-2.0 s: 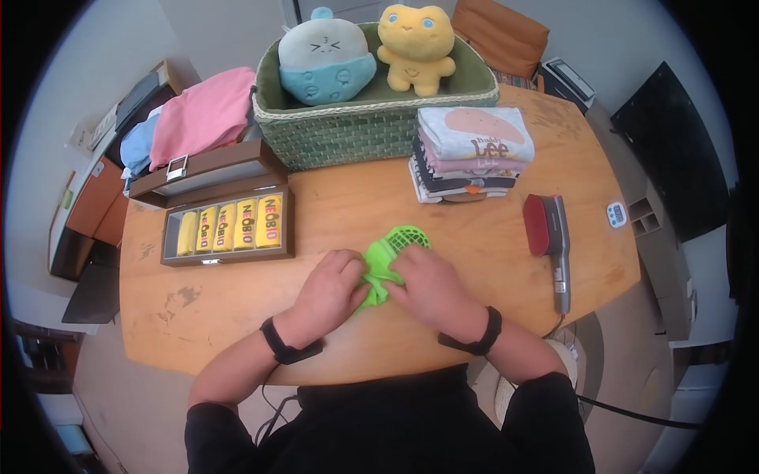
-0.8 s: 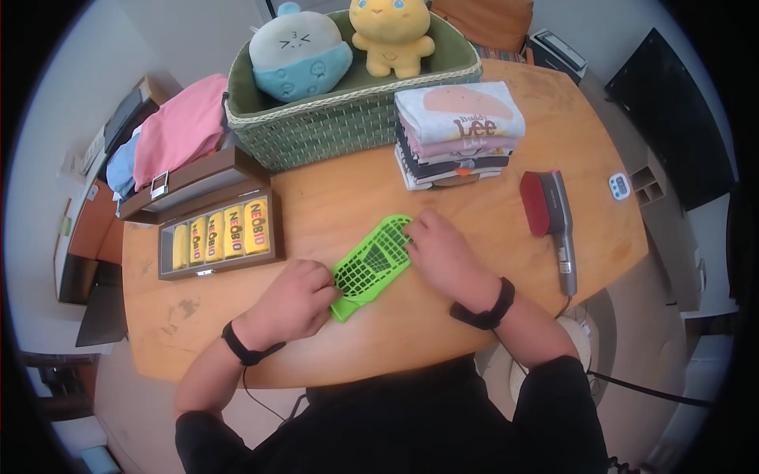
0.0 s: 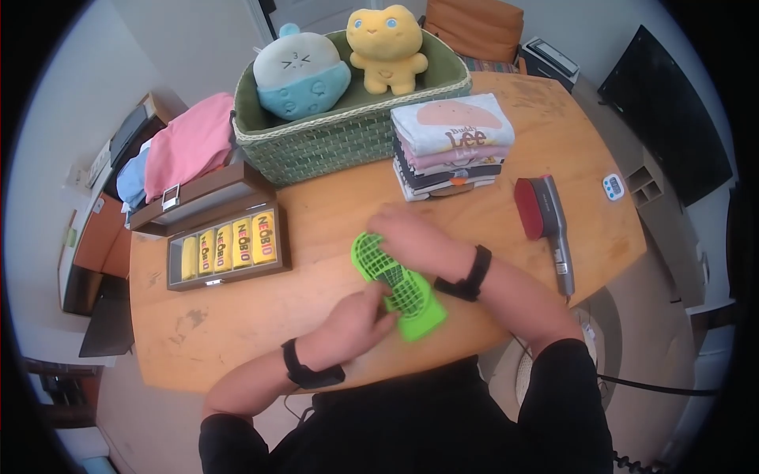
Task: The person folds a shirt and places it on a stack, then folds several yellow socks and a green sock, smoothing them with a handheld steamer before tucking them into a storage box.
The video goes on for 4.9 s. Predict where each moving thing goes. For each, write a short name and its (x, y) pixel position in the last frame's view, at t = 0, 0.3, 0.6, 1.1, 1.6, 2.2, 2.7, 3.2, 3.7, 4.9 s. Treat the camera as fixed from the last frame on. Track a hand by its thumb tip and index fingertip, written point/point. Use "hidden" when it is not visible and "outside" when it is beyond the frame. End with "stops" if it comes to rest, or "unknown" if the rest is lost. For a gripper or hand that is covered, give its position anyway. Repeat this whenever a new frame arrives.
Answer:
green grip sock: (398, 284) (394, 283) (392, 280) (399, 280) (412, 285) (418, 298) (423, 303) (428, 297) (424, 295) (415, 292)
left hand: (390, 313)/(380, 293) (362, 281)/(354, 264) (363, 270)/(353, 248) (388, 283)/(376, 272) (409, 304)/(410, 292) (403, 276)/(405, 269) (414, 270)/(412, 265) (417, 307)/(424, 291) (404, 300)/(416, 284) (402, 293)/(401, 292)
right hand: (382, 244)/(375, 229) (404, 276)/(402, 265) (420, 311)/(415, 299) (420, 305)/(404, 292) (421, 308)/(419, 299) (433, 294)/(429, 286) (432, 298)/(428, 293) (460, 313)/(443, 303) (456, 314)/(438, 303) (431, 296)/(424, 285)

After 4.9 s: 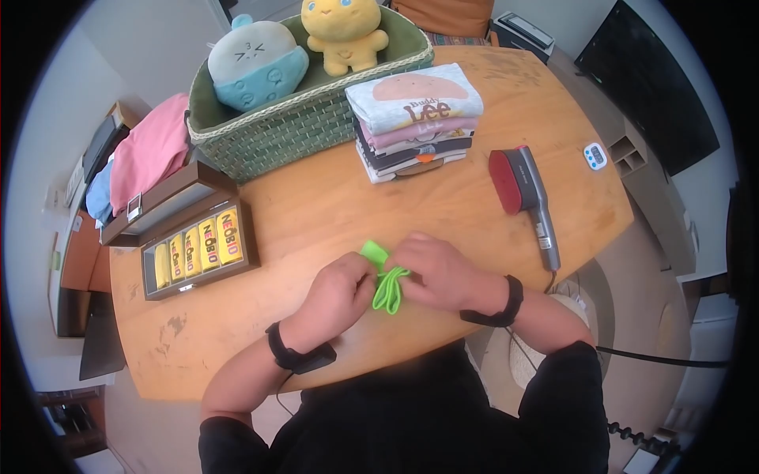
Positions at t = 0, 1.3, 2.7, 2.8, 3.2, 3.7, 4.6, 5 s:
green grip sock: (385, 280) (376, 277) (370, 276) (369, 276) (371, 279) (372, 274) (377, 266) (376, 262)
left hand: (372, 282)/(371, 281) (357, 272)/(357, 271) (365, 309)/(370, 301) (363, 309)/(368, 301) (360, 291)/(363, 272) (362, 270)/(359, 267) (368, 310)/(385, 281) (375, 310)/(390, 280)
right hand: (402, 283)/(394, 272) (378, 264)/(378, 245) (384, 287)/(387, 277) (383, 288)/(386, 278) (386, 285)/(389, 277) (387, 282)/(386, 277) (395, 269)/(394, 263) (397, 290)/(394, 282)

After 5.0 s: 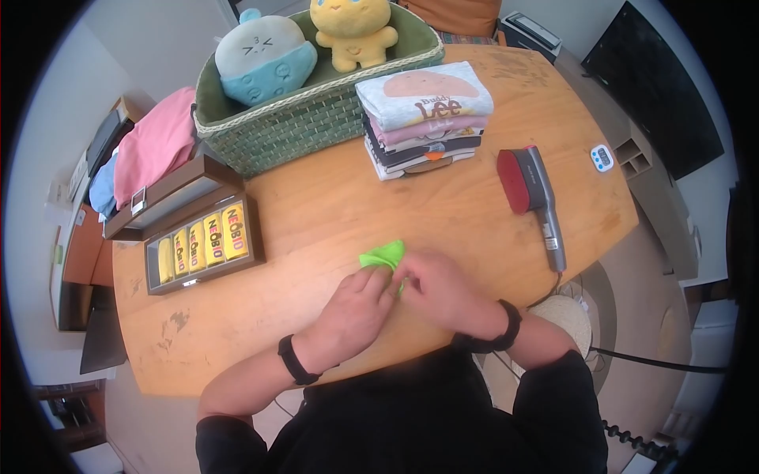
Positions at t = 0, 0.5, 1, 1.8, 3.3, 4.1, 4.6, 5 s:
left hand: (382, 308)/(397, 278) (381, 311)/(398, 286) (379, 312)/(400, 281) (373, 321)/(386, 299) (362, 296)/(377, 286) (370, 302)/(376, 288) (354, 310)/(372, 285) (359, 318)/(377, 288)
right hand: (405, 288)/(402, 280) (407, 278)/(408, 257) (418, 267)/(422, 258) (382, 288)/(387, 283) (391, 295)/(403, 297) (386, 304)/(395, 304) (388, 294)/(398, 294) (387, 300)/(394, 299)

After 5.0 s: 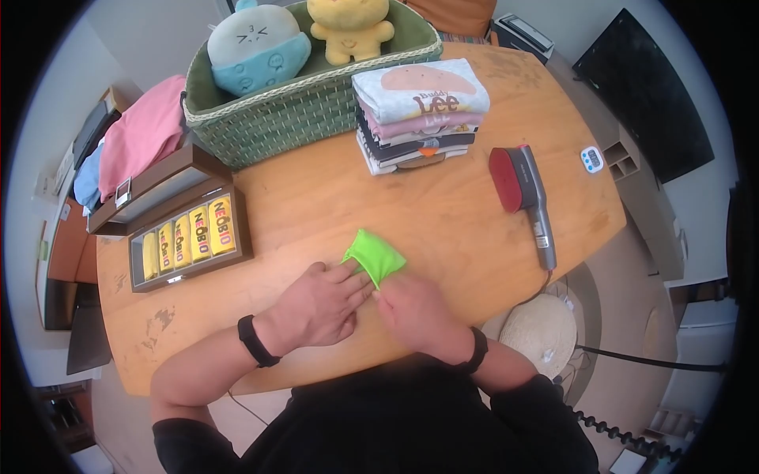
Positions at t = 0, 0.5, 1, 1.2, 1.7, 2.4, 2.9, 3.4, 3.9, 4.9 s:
left hand: (350, 315)/(369, 285) (362, 311)/(371, 279) (365, 294)/(373, 281) (356, 285)/(364, 271) (352, 255)/(358, 246) (347, 242)/(350, 248) (348, 251)/(350, 251) (353, 259)/(345, 246) (352, 257)/(346, 243) (361, 282)/(350, 271)
right hand: (379, 297)/(386, 296) (389, 296)/(396, 293) (389, 294)/(397, 291) (387, 294)/(394, 291) (364, 307)/(362, 283) (375, 301)/(364, 261) (374, 285)/(365, 255) (379, 283)/(368, 265) (378, 258)/(385, 241) (386, 252)/(387, 244)

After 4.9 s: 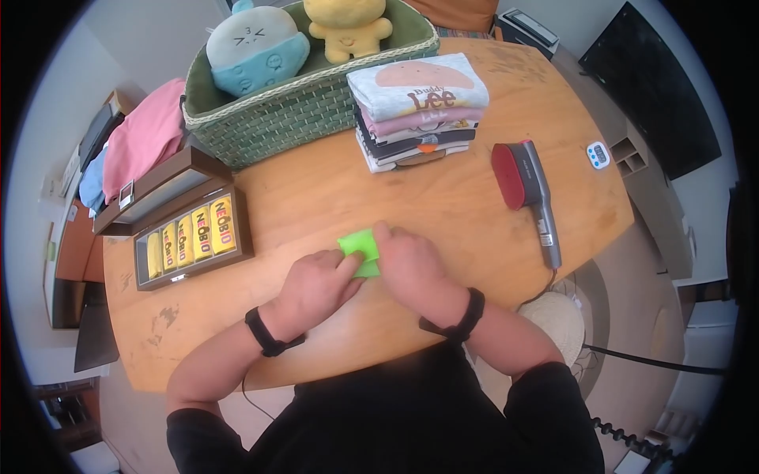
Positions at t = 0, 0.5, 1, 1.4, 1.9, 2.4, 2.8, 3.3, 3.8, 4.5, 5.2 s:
green grip sock: (362, 252) (371, 255) (368, 254) (367, 254) (366, 250) (372, 245) (373, 241) (372, 238) (378, 242) (372, 237) (367, 239)
left hand: (359, 281)/(347, 270) (358, 276)/(358, 263) (347, 285)/(345, 283) (345, 303)/(347, 295) (363, 309)/(379, 275) (364, 289)/(376, 259) (363, 284)/(367, 275) (365, 282)/(371, 273) (350, 267)/(359, 252) (356, 252)/(353, 245) (358, 255)/(353, 249)
right hand: (385, 251)/(386, 242) (400, 264)/(401, 257) (400, 260)/(400, 253) (397, 259)/(399, 252) (394, 260)/(399, 253) (403, 274)/(405, 269) (394, 281)/(396, 280) (396, 280)/(398, 278) (395, 278)/(397, 278) (380, 266)/(380, 244) (380, 266)/(377, 252)

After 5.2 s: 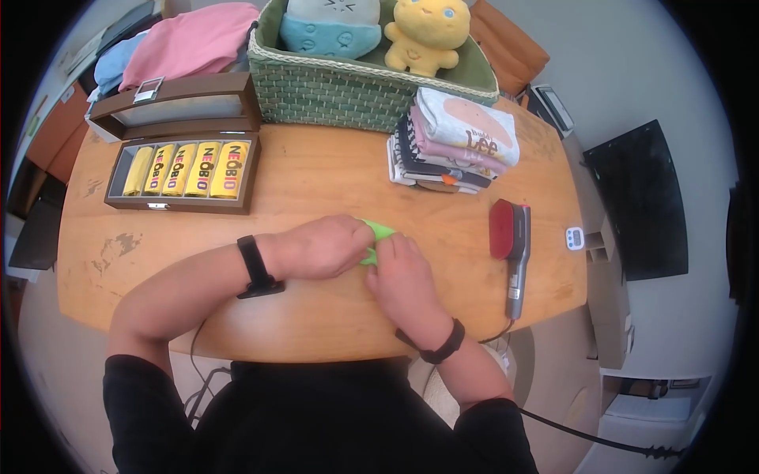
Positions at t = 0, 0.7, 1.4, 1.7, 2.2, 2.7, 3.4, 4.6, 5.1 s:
green grip sock: (375, 239) (365, 239) (377, 239) (380, 239) (380, 243) (375, 248) (377, 237) (176, 187) (121, 170)
left hand: (362, 251)/(358, 244) (331, 244)/(337, 235) (358, 266)/(359, 255) (366, 263)/(364, 254) (354, 259)/(352, 255) (336, 276)/(338, 269) (353, 253)/(361, 244) (160, 191)/(167, 188) (110, 167)/(110, 173)
right hand: (376, 268)/(379, 255) (378, 266)/(380, 255) (377, 264)/(386, 251) (383, 264)/(390, 261) (386, 285)/(387, 280) (382, 280)/(382, 278) (389, 257)/(383, 225) (307, 271)/(299, 246) (317, 298)/(310, 287)

